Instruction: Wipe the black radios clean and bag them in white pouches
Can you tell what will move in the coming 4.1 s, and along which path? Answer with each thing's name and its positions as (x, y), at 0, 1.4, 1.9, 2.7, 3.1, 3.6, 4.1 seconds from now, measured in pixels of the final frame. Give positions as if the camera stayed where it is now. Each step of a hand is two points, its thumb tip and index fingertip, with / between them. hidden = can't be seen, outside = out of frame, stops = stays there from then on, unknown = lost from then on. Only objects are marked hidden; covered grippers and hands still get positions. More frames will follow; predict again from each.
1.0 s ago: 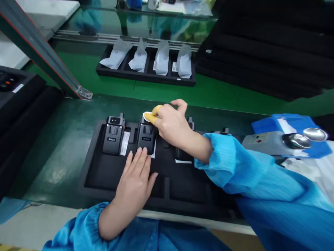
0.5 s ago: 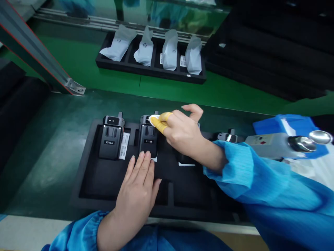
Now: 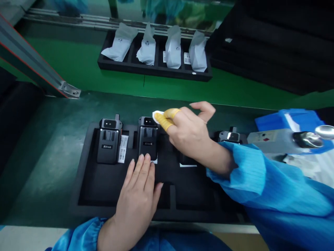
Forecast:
small white cleaning wipe: (157, 116) (147, 118) (154, 122) (156, 117) (145, 117) (162, 120) (145, 117)
right hand: (166, 119)/(160, 122) (158, 119)/(153, 125) (164, 124)/(160, 129) (166, 122)/(162, 128) (157, 120)/(152, 124) (172, 123)/(168, 130) (153, 119)/(151, 124)

